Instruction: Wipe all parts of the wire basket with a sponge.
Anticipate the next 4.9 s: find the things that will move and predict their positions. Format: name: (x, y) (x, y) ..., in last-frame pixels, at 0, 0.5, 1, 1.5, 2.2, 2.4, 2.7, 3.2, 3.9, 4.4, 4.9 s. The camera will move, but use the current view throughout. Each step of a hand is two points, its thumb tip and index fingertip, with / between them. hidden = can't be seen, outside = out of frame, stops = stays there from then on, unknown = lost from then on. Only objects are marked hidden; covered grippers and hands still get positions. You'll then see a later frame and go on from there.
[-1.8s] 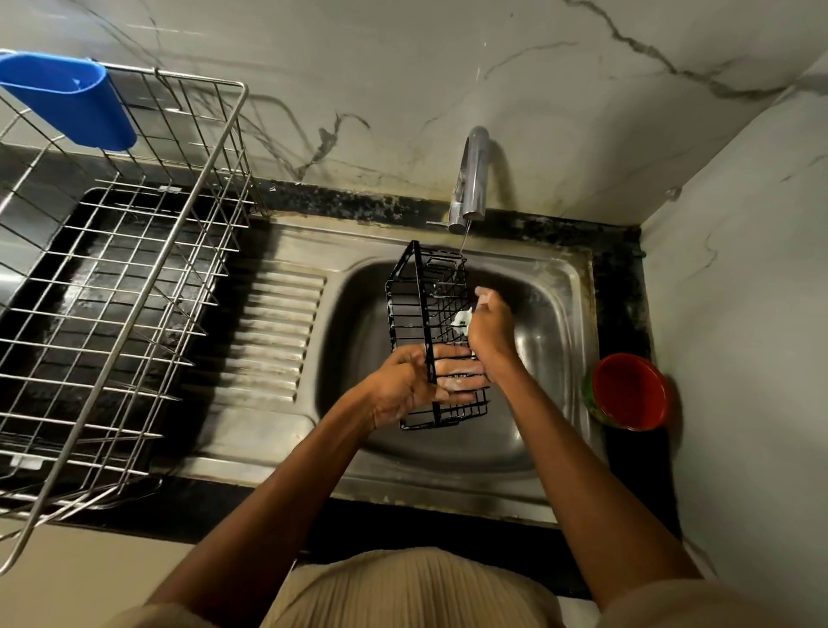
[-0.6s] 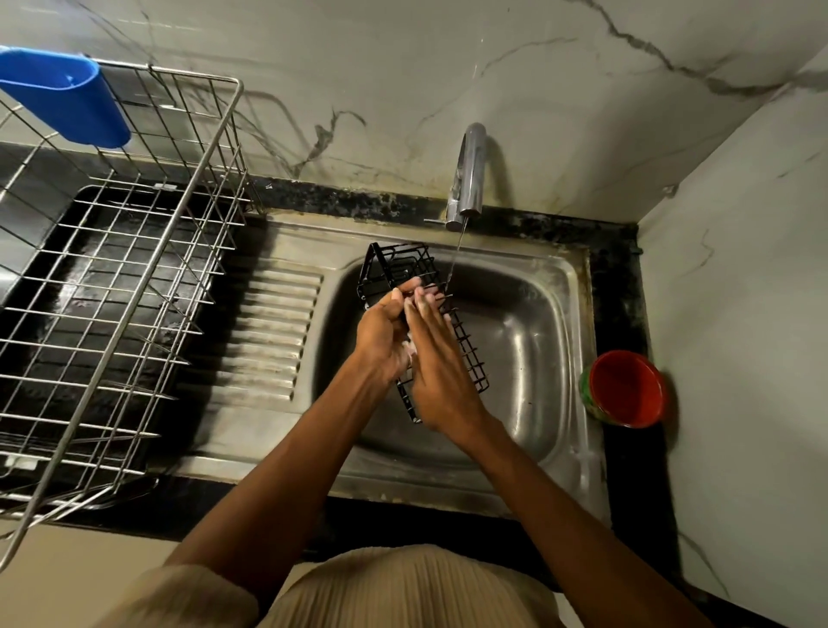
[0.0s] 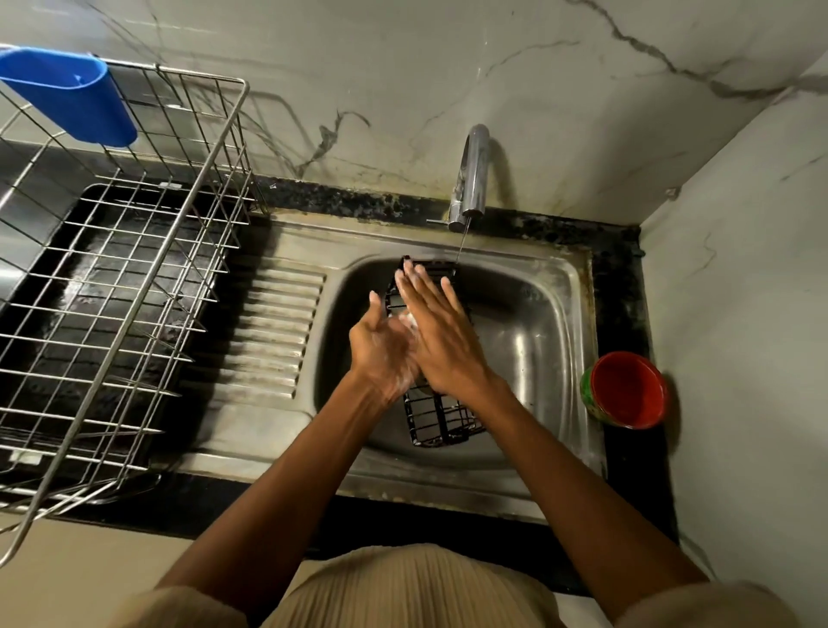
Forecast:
black wire basket: (432, 356) (442, 375) (410, 327) (413, 345) (414, 349) (408, 340) (408, 327) (413, 333) (446, 330) (436, 329) (442, 344)
small pale green sponge: (409, 321) (397, 302) hidden hidden hidden (443, 334) (444, 327) (427, 313) (445, 318) (447, 323) (468, 350)
left hand: (380, 294)/(437, 299) (382, 292)/(447, 305) (432, 354)/(452, 332) (434, 356)/(448, 352) (404, 294)/(429, 290) (402, 300)/(424, 291) (401, 304)/(418, 291) (429, 350)/(443, 326) (420, 374)/(450, 358) (419, 373)/(441, 356) (423, 389)/(442, 374)
right hand: (410, 315)/(405, 271) (400, 301)/(386, 269) (455, 240)/(435, 267) (398, 300)/(432, 254) (420, 317)/(456, 275) (423, 346)/(458, 288) (442, 344)/(447, 305) (433, 319)/(421, 293) (450, 279)/(423, 264) (466, 304)/(454, 277) (484, 298)/(470, 306)

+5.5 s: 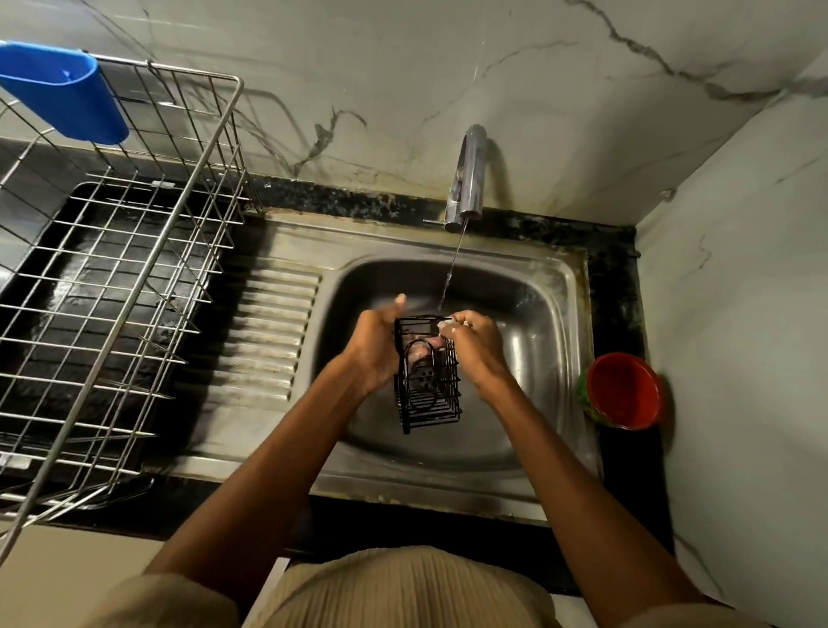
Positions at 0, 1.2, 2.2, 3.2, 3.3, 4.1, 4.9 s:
black wire basket: (428, 372) (429, 362) (418, 359) (441, 352) (442, 349) (432, 347) (427, 351)
small pale green sponge: (446, 326) (440, 316) (464, 331) (442, 297) (452, 287) (406, 300) (445, 286)
left hand: (406, 307)/(436, 324) (408, 328)/(433, 343) (372, 329)/(399, 343) (366, 351)/(369, 350) (370, 351)/(378, 348) (358, 348)/(361, 345) (352, 354)/(352, 353)
right hand: (442, 326)/(441, 328) (444, 317)/(432, 300) (484, 312)/(469, 300) (443, 293)/(452, 297) (451, 301)/(457, 274) (400, 293)/(404, 273) (448, 279)/(459, 257)

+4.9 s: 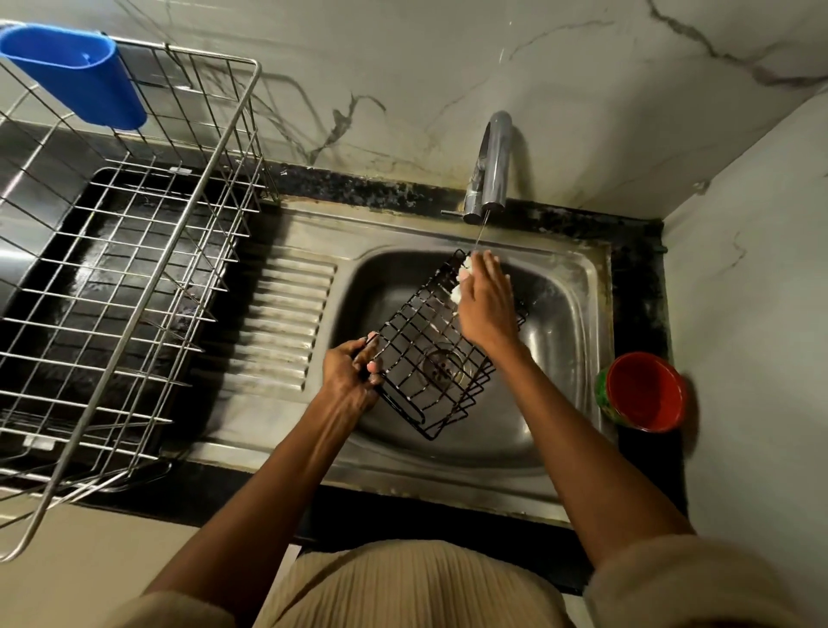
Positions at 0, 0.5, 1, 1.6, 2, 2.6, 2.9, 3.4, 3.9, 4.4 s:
black wire basket: (442, 346) (431, 323) (429, 329) (424, 321) (415, 324) (420, 328) (409, 320) (421, 336) (417, 342) (430, 333)
small pale green sponge: (462, 280) (415, 329) (456, 286) (472, 301) (472, 325) (470, 272) (419, 332) (487, 291) (460, 263) (466, 255)
left hand: (366, 347)/(367, 345) (358, 335)/(368, 327) (363, 337)/(366, 332) (361, 338)/(364, 330) (348, 349)/(349, 345) (354, 350)/(355, 343) (348, 353)/(349, 347) (354, 334)/(360, 325) (363, 315)/(382, 314) (390, 300)/(415, 311)
right hand: (465, 272)/(477, 250) (421, 340)/(410, 308) (467, 300)/(458, 270) (484, 318)/(475, 291) (488, 339)/(472, 320) (476, 277)/(465, 262) (438, 353)/(407, 333) (480, 283)/(473, 276) (459, 256)/(447, 265) (467, 268)/(456, 251)

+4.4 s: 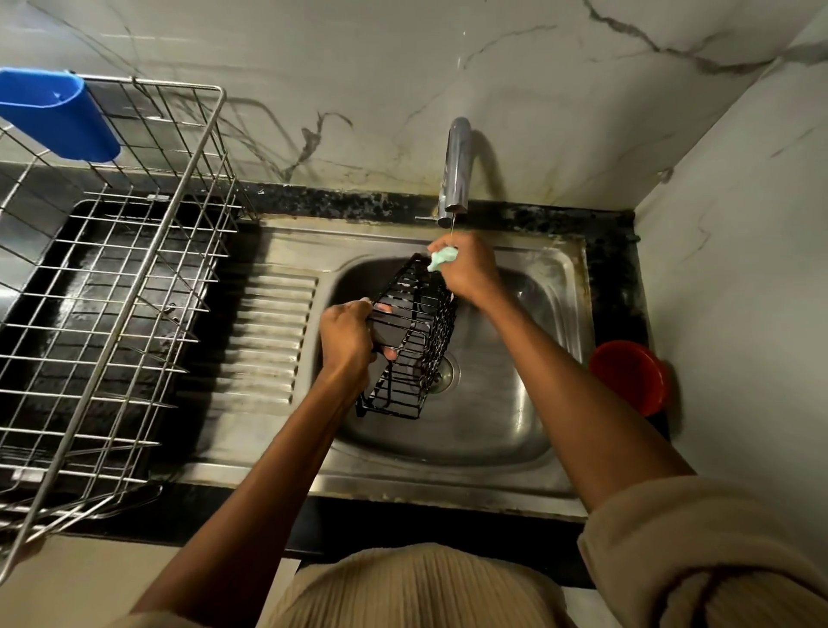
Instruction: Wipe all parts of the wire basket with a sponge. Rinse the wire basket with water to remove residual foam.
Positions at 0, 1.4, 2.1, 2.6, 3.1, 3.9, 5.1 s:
black wire basket: (408, 337) (431, 345) (427, 320) (433, 302) (426, 296) (435, 323) (420, 328)
small pale green sponge: (442, 258) (611, 378) (611, 378) (611, 378) hidden hidden hidden
left hand: (366, 307)/(391, 316) (426, 290)/(444, 305) (414, 270)/(430, 269) (396, 241)/(421, 241) (393, 242)/(371, 234) (412, 254)/(402, 263) (402, 282)/(381, 305)
right hand: (443, 271)/(431, 255) (507, 319)/(499, 308) (440, 253)/(431, 245) (430, 304)/(442, 227) (448, 247)/(436, 213) (439, 238)/(414, 228) (452, 234)/(438, 233)

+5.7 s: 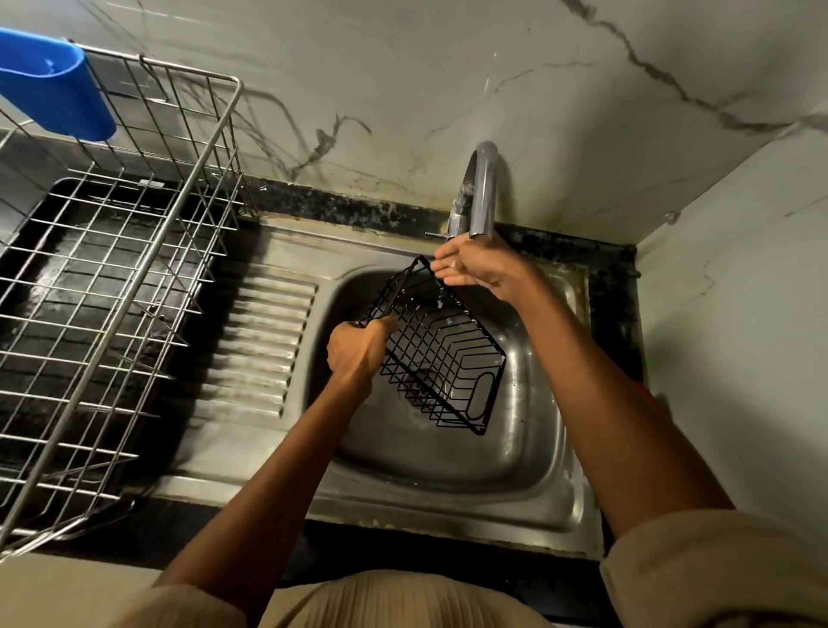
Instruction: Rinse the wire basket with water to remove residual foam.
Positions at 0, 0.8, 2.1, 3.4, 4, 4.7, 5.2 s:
black wire basket: (433, 347) (460, 334) (468, 339) (430, 336) (410, 345) (413, 350) (443, 357)
left hand: (394, 321)/(381, 333) (401, 380)/(403, 381) (420, 306)/(418, 297) (381, 324)/(391, 325) (360, 349)/(372, 343) (368, 404)/(366, 372) (410, 351)/(408, 324)
right hand: (457, 263)/(438, 260) (420, 283)/(414, 274) (428, 261)/(401, 244) (423, 274)/(409, 266) (416, 284)/(406, 271) (449, 270)/(441, 272) (420, 260)/(414, 261)

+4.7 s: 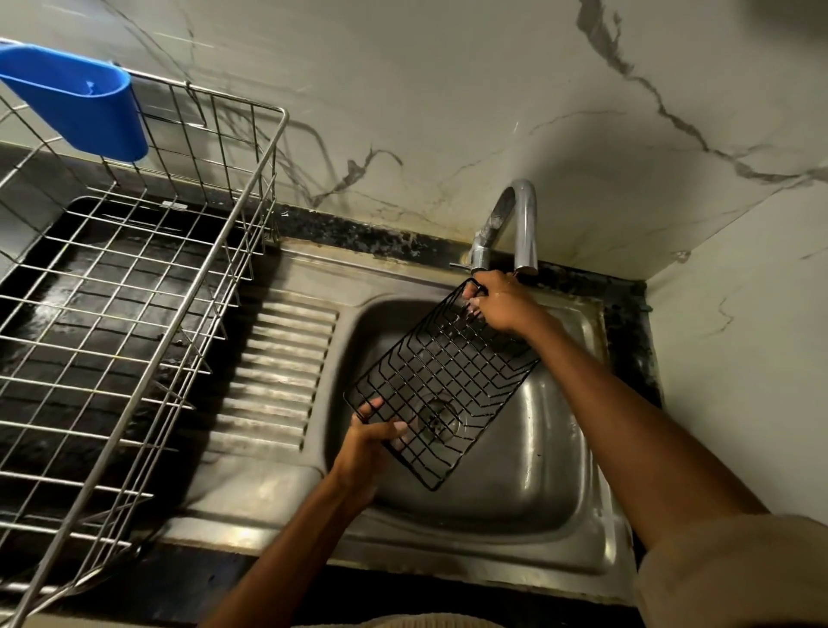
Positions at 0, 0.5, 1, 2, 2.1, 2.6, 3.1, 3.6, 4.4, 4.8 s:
black wire basket: (442, 381) (473, 388) (459, 381) (435, 349) (427, 342) (419, 344) (431, 347) (431, 349) (466, 357) (457, 350)
left hand: (402, 437)/(394, 403) (441, 382)/(436, 354) (432, 362)/(430, 368) (412, 343)/(384, 346) (405, 338)/(379, 344) (408, 338)/(373, 345) (414, 339)/(381, 341) (412, 342)/(380, 344) (440, 344)/(414, 340) (434, 340)/(404, 336)
right hand: (476, 301)/(468, 302) (450, 290)/(444, 291) (454, 288)/(450, 276) (476, 306)/(463, 306) (481, 310)/(468, 310) (483, 303)/(466, 299) (497, 325)/(476, 325) (490, 305)/(464, 296) stops

